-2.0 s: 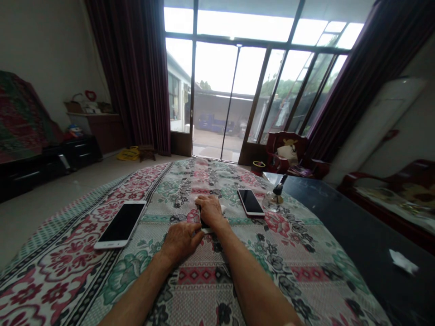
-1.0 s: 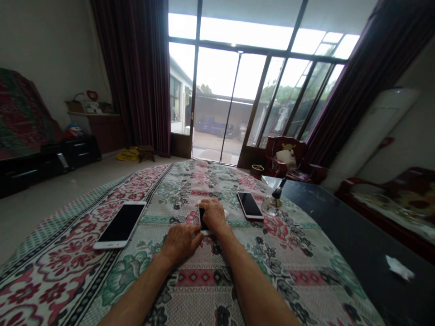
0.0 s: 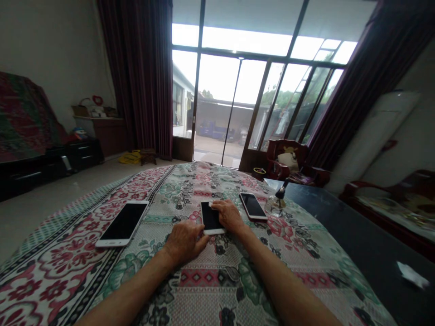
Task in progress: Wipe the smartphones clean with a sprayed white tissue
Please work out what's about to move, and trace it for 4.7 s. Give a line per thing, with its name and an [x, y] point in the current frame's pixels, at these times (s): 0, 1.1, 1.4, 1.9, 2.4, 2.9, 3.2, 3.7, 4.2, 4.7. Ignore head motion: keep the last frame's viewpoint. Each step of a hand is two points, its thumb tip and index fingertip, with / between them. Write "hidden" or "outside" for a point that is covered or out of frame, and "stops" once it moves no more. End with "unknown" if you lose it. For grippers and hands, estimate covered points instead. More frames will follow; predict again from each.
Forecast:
white tissue: [212, 206] [213, 205] [210, 211] [206, 204] [207, 210] [211, 210] [212, 201] [213, 217] [213, 225] [206, 228]
left hand: [207, 235]/[203, 232] [204, 229]/[203, 225] [204, 228]/[203, 228] [203, 229]/[201, 230] [203, 229]/[201, 231] [204, 229]/[201, 230] [204, 229]/[200, 232] [204, 229]/[201, 230] [199, 228]/[201, 228] [198, 228]/[200, 229]
right hand: [221, 211]/[209, 207] [222, 210]/[211, 207] [219, 216]/[208, 215] [215, 208]/[204, 207] [217, 214]/[204, 215] [221, 215]/[210, 214] [220, 205]/[211, 204] [224, 224]/[211, 221] [221, 230]/[213, 231] [217, 232]/[207, 235]

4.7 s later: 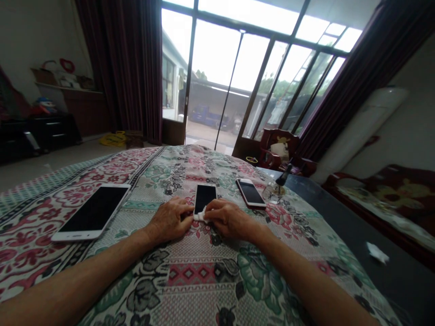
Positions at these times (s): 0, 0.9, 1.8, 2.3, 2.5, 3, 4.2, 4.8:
white tissue: [201, 216] [200, 217] [212, 206] [206, 204] [197, 204] [211, 208] [210, 196] [210, 194]
left hand: [191, 216]/[194, 217] [191, 216]/[194, 216] [193, 215]/[194, 215] [195, 220]/[194, 225] stops
right hand: [214, 220]/[202, 224] [212, 219]/[203, 226] [220, 209]/[211, 214] [216, 208]/[205, 211] [205, 207]/[197, 212] [221, 210]/[211, 216] [216, 198]/[208, 201] [217, 197]/[208, 197]

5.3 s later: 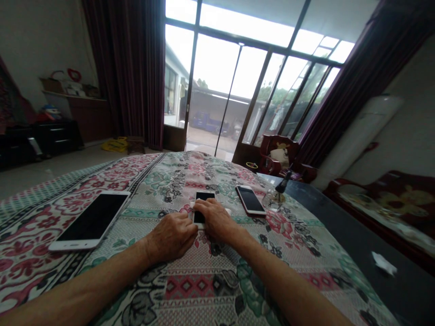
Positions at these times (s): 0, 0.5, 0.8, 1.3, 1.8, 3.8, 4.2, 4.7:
white tissue: [199, 202] [200, 199] [204, 197] [220, 211] [208, 191] [201, 193] [205, 198] [205, 204]
left hand: [196, 233]/[192, 236] [196, 233]/[193, 237] [196, 233]/[194, 237] [196, 233]/[192, 238] [196, 233]/[192, 238] [189, 225]/[189, 231] stops
right hand: [204, 218]/[192, 212] [209, 211]/[199, 207] [212, 210]/[202, 208] [196, 208]/[191, 207] [211, 200]/[204, 197] [212, 202]/[198, 197] [215, 209]/[201, 204] [217, 219]/[201, 212]

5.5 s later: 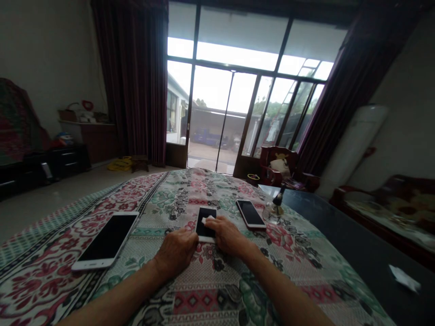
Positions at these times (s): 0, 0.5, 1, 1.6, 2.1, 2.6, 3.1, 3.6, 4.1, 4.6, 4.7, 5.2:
white tissue: [207, 220] [206, 225] [201, 218] [202, 208] [227, 231] [228, 237] [229, 239] [196, 221] [199, 208] [200, 211] [199, 213] [198, 219]
right hand: [217, 233]/[203, 227] [218, 236]/[206, 238] [213, 228]/[202, 230] [209, 217]/[199, 217] [201, 237]/[197, 234] [200, 245]/[193, 235] [200, 245]/[193, 237] [201, 225]/[196, 227] [205, 210]/[199, 213] [204, 215]/[199, 217] [205, 216]/[199, 217] [203, 222]/[198, 224]

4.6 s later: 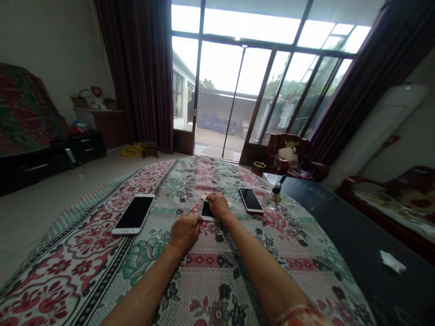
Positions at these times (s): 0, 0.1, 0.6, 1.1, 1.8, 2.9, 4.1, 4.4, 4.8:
white tissue: [205, 197] [205, 198] [204, 203] [201, 212] [207, 194] [204, 191] [212, 193] [213, 200] [210, 215]
right hand: [209, 200]/[204, 201] [209, 200]/[205, 202] [208, 206]/[204, 207] [205, 218]/[201, 220] [211, 196]/[206, 198] [208, 193]/[204, 196] [218, 196]/[212, 195] [219, 205]/[212, 205] [218, 220]/[211, 221]

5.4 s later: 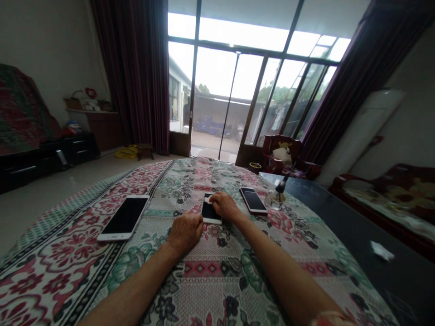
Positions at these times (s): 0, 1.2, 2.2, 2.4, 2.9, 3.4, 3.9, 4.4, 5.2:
white tissue: [208, 199] [204, 214] [205, 193] [206, 198] [206, 215] [206, 194] [206, 195] [203, 210] [206, 194]
right hand: [214, 202]/[209, 202] [209, 219]/[202, 219] [210, 194]/[204, 196] [212, 201]/[205, 201] [214, 220]/[205, 220] [212, 196]/[205, 197] [213, 197]/[206, 197] [214, 216]/[203, 216] [212, 195]/[205, 195]

